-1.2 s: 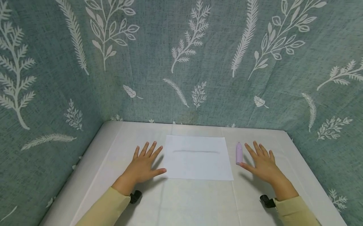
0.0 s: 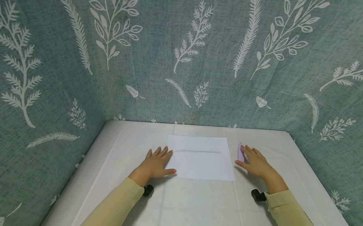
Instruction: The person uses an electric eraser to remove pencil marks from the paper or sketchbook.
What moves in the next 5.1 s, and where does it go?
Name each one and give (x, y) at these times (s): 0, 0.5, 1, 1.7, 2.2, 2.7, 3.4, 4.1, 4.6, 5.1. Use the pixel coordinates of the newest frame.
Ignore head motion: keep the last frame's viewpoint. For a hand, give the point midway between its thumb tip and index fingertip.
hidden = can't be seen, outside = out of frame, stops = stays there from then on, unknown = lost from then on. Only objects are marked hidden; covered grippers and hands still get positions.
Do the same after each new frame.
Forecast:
lilac electric eraser: (240, 154) (241, 154) (241, 155) (242, 159) (242, 159) (240, 160) (240, 165) (236, 162) (231, 158) (230, 160)
right hand: (233, 154) (234, 153) (235, 154) (235, 152) (234, 152) (232, 154) (232, 160) (229, 159) (223, 156) (223, 158)

